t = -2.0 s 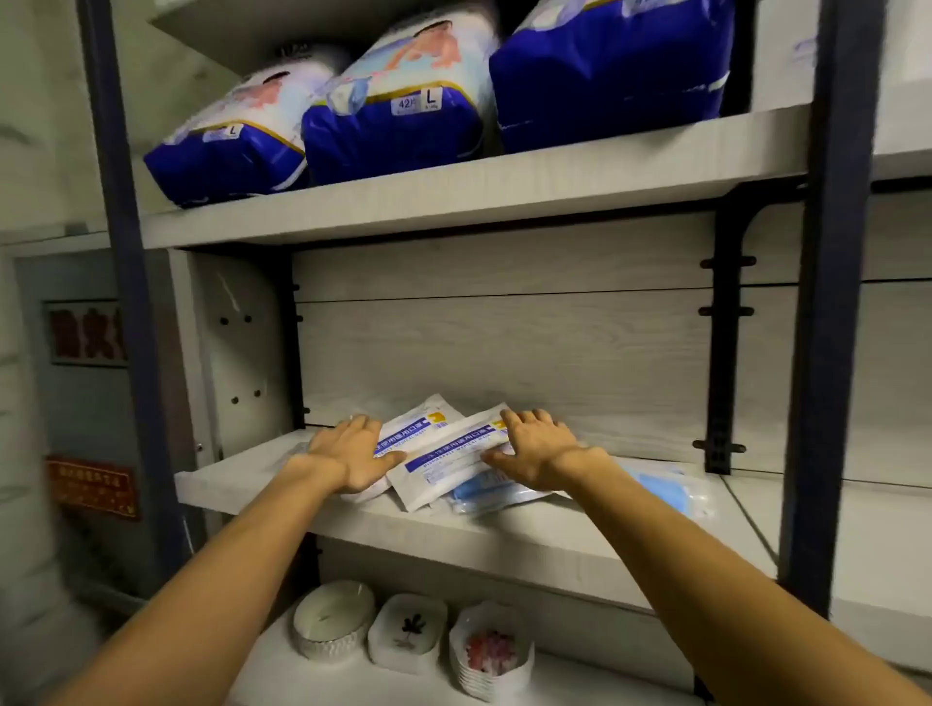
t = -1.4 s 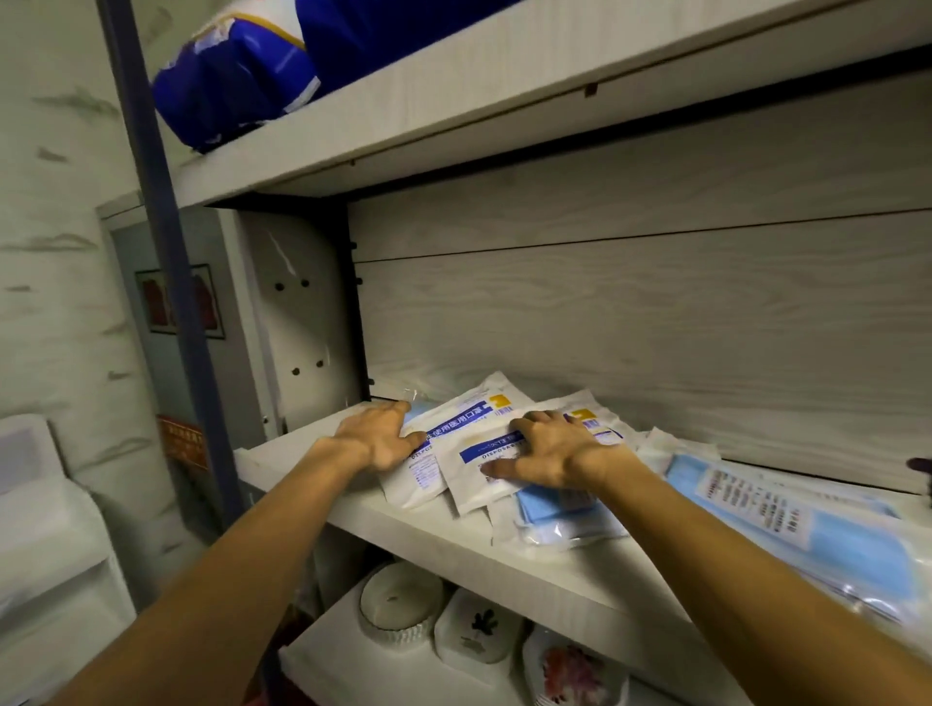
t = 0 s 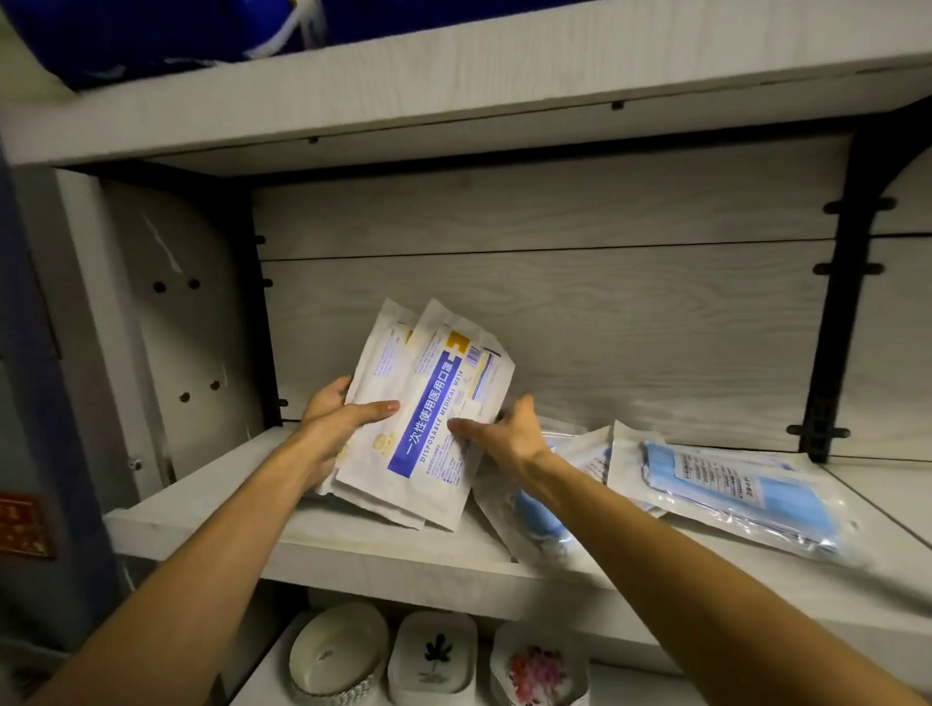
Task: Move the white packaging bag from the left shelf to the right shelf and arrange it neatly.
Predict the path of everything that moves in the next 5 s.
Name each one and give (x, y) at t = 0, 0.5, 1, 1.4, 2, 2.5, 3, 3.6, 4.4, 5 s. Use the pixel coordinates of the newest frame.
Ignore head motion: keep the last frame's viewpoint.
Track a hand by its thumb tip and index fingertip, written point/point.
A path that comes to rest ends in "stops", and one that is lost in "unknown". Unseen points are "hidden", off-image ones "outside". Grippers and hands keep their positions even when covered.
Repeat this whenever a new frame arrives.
white mask packaging bag: (373, 400) (485, 366) hidden hidden outside outside outside outside outside outside
white mask packaging bag: (433, 415) (561, 396) outside outside outside outside outside outside hidden hidden
left hand: (401, 406)/(383, 387) (462, 355)/(475, 353) outside outside outside outside outside outside outside outside/(672, 647)
right hand: (453, 428)/(497, 404) (572, 413)/(587, 384) outside outside outside outside outside outside outside (900, 650)/(833, 533)

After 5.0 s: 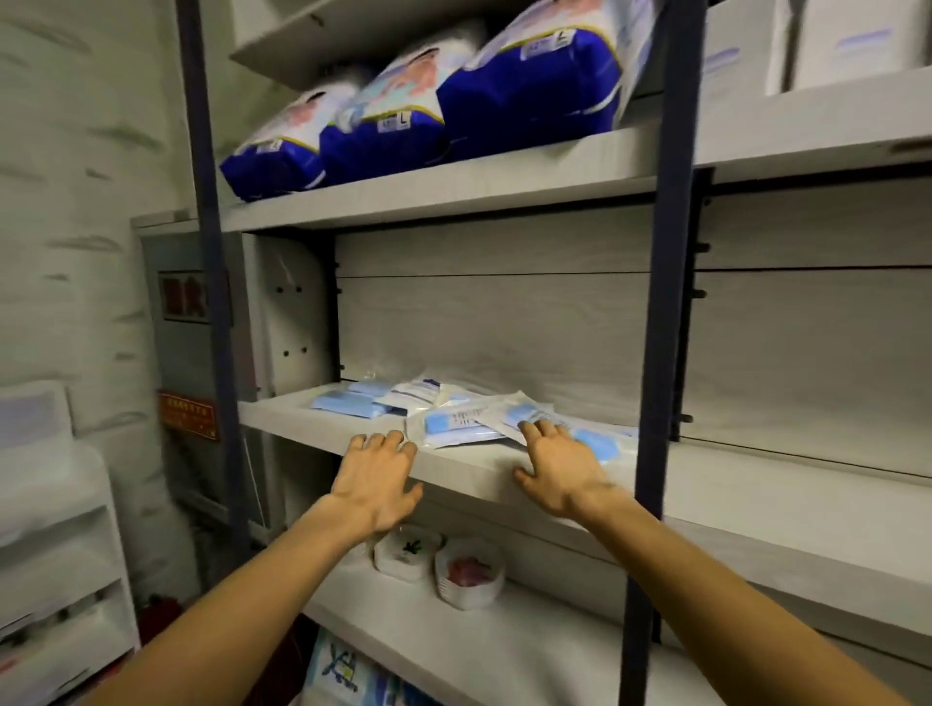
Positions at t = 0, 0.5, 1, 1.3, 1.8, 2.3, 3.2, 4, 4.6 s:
white mask packaging bag: (460, 424) (472, 420) (448, 413) (440, 387) (431, 367) (454, 374) (834, 506) outside outside
white mask packaging bag: (561, 431) (555, 425) (514, 399) (495, 354) (491, 354) (517, 375) outside outside outside
left hand: (425, 482)/(412, 449) (478, 430)/(462, 390) (465, 414)/(448, 381) (451, 382)/(425, 364) (425, 335)/(440, 367) (439, 364)/(468, 368) (854, 497)/(864, 489) outside outside
right hand: (514, 470)/(524, 425) (503, 429)/(521, 402) (506, 402)/(510, 386) (508, 378)/(498, 359) (504, 339)/(496, 332) (532, 351)/(528, 347) outside outside outside

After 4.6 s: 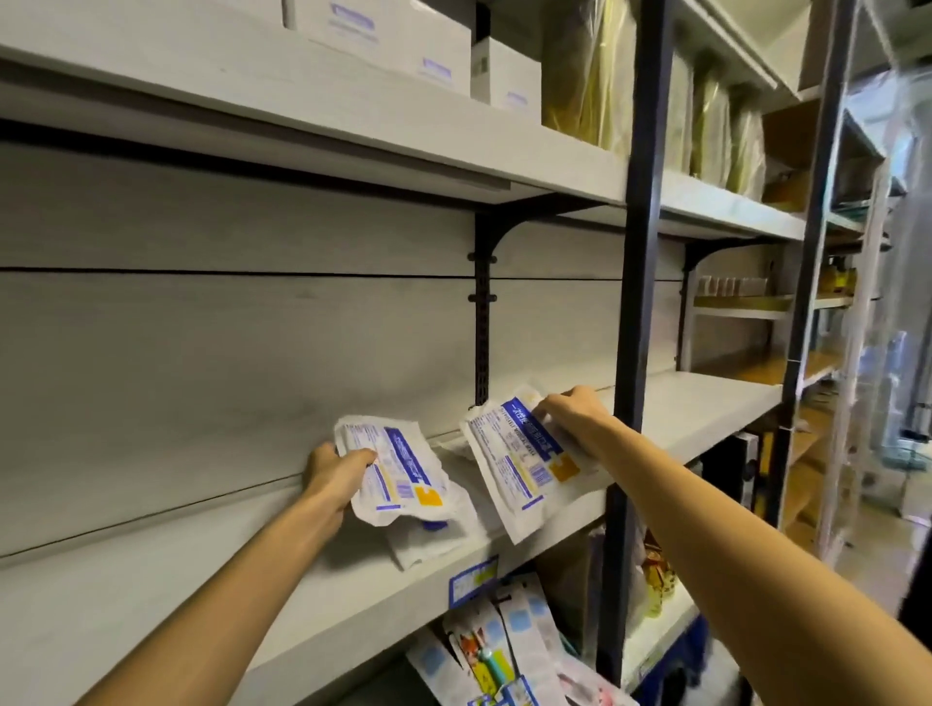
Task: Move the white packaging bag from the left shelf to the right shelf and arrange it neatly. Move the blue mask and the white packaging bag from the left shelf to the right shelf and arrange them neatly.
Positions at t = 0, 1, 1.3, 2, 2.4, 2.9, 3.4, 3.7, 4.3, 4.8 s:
white mask packaging bag: (393, 469) (449, 478) (447, 482) (434, 499) stops
white mask packaging bag: (530, 457) (502, 459) (502, 464) (525, 468) stops
left hand: (374, 457)/(365, 458) (454, 473)/(407, 448) (450, 471)/(405, 454) (152, 598)/(88, 556) unknown
right hand: (531, 405)/(541, 418) (506, 438)/(503, 445) (493, 433)/(493, 445) (269, 516)/(283, 477) unknown

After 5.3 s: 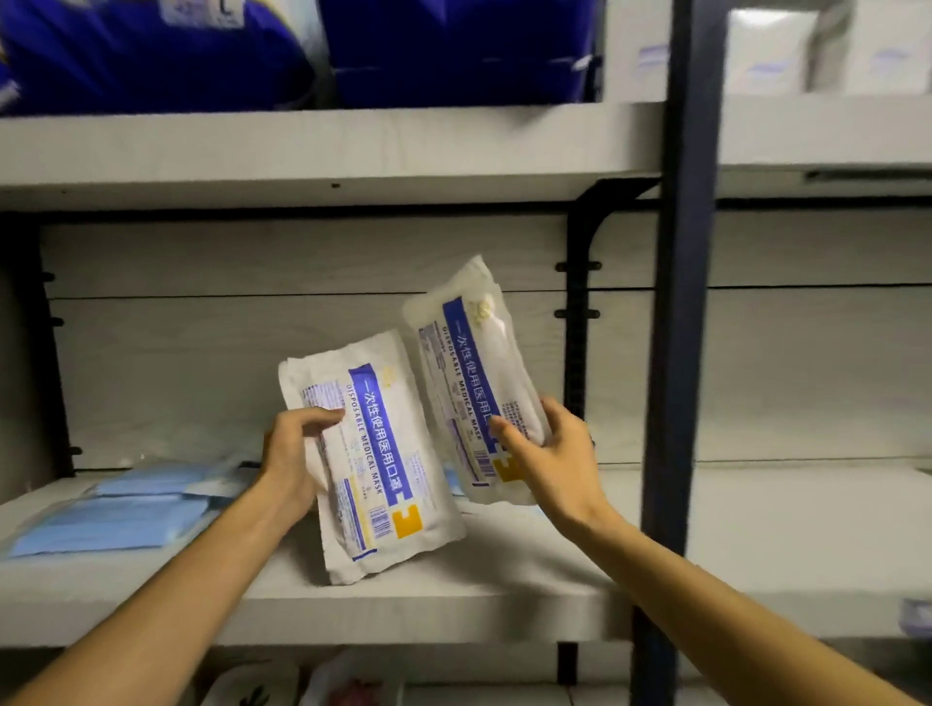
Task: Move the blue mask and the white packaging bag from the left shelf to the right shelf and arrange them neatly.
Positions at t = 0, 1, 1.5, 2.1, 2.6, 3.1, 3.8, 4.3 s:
white mask packaging bag: (371, 454) (927, 561) outside outside outside outside outside outside
white mask packaging bag: (478, 386) outside outside outside outside outside outside outside
left hand: (344, 415)/(352, 402) outside/(910, 475) outside outside outside outside outside (793, 623)/(749, 605)
right hand: (493, 422)/(503, 402) outside outside outside outside outside outside (890, 613)/(824, 572)

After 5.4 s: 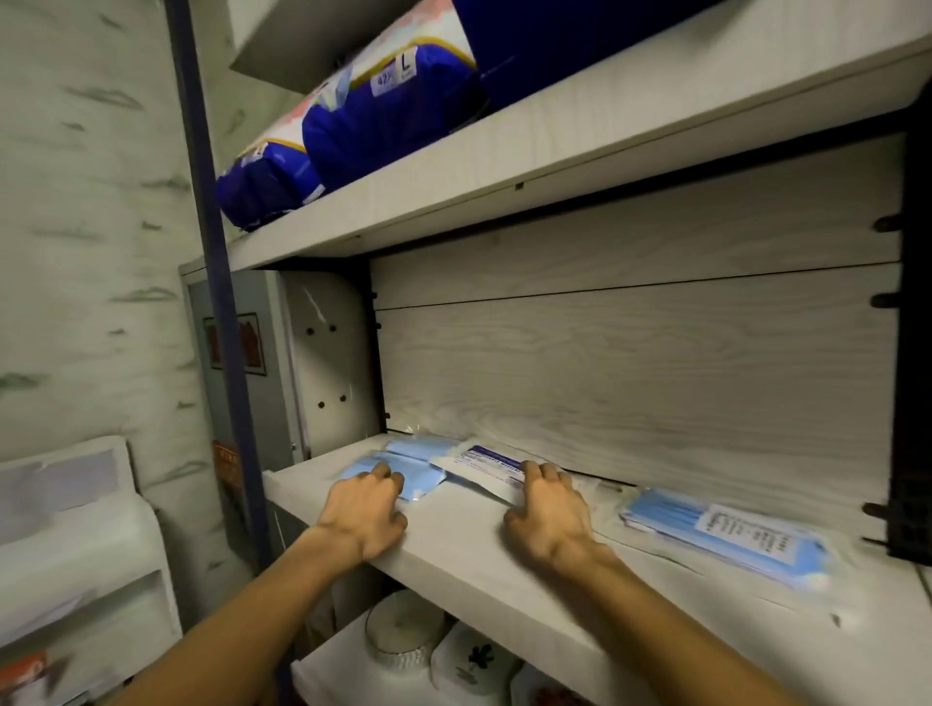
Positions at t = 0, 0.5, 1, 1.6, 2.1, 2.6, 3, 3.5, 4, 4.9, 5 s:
white mask packaging bag: (498, 470) (479, 459) (471, 430) (586, 424) hidden hidden hidden hidden hidden hidden hidden
blue masks in clear wrap: (393, 475) (406, 476) (417, 444) (488, 453) outside hidden hidden hidden hidden outside outside
left hand: (403, 508)/(400, 484) (383, 482)/(398, 445) (395, 447)/(397, 449) (463, 417)/(455, 435) outside unknown
right hand: (509, 510)/(522, 471) (505, 496)/(519, 467) (527, 458)/(533, 450) (651, 483)/(653, 469) unknown

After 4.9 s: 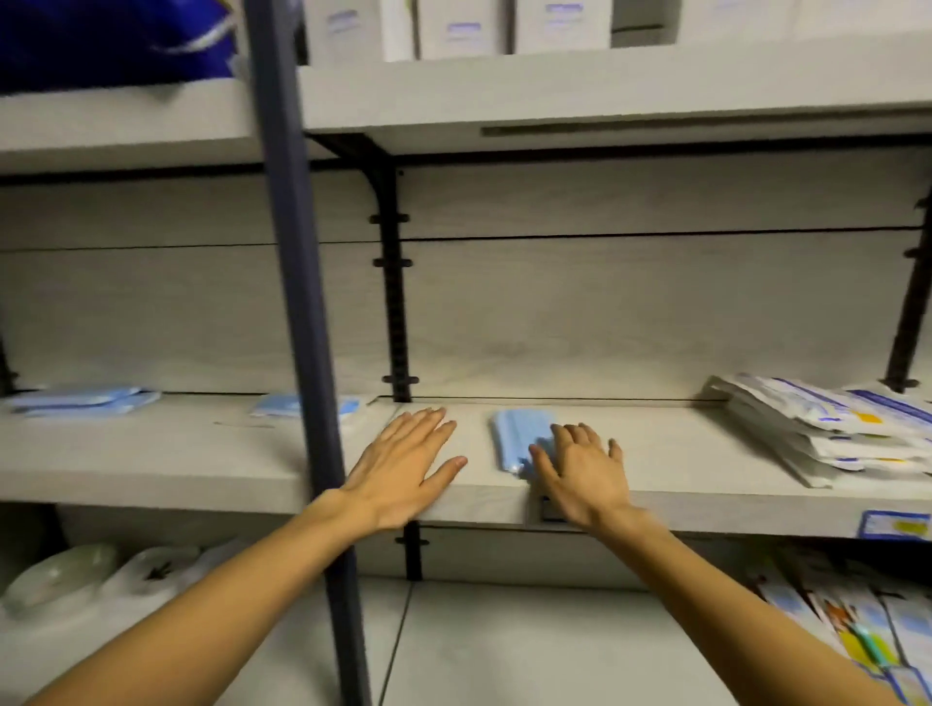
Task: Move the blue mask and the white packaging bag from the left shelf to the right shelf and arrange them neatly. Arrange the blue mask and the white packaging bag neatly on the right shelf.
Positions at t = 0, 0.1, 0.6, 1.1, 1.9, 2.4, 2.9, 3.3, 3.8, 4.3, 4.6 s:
blue masks in clear wrap: (73, 396) (73, 396) (73, 396) (73, 396) (73, 396) (78, 398) (61, 392) (66, 371) (98, 400) (189, 486) (350, 522)
blue masks in clear wrap: (95, 408) (95, 408) (95, 408) (95, 408) (95, 408) (97, 413) (96, 414) (116, 420) (171, 391) (260, 495) (398, 534)
left hand: (461, 455)/(454, 411) (419, 483)/(424, 435) (100, 548)/(132, 500) (12, 474)/(28, 429) (50, 423)/(51, 378) (70, 412)/(76, 384) (37, 390)/(43, 393) (37, 373)/(49, 374) (59, 408)/(70, 388) (171, 482)/(195, 454) (294, 512)/(345, 482)
right hand: (537, 446)/(553, 431) (496, 450)/(512, 427) (181, 552)/(189, 512) (131, 445)/(153, 415) (87, 428)/(122, 407) (72, 420)/(111, 398) (60, 421)/(132, 413) (84, 425)/(138, 411) (155, 400)/(171, 387) (189, 497)/(231, 469) (356, 541)/(371, 512)

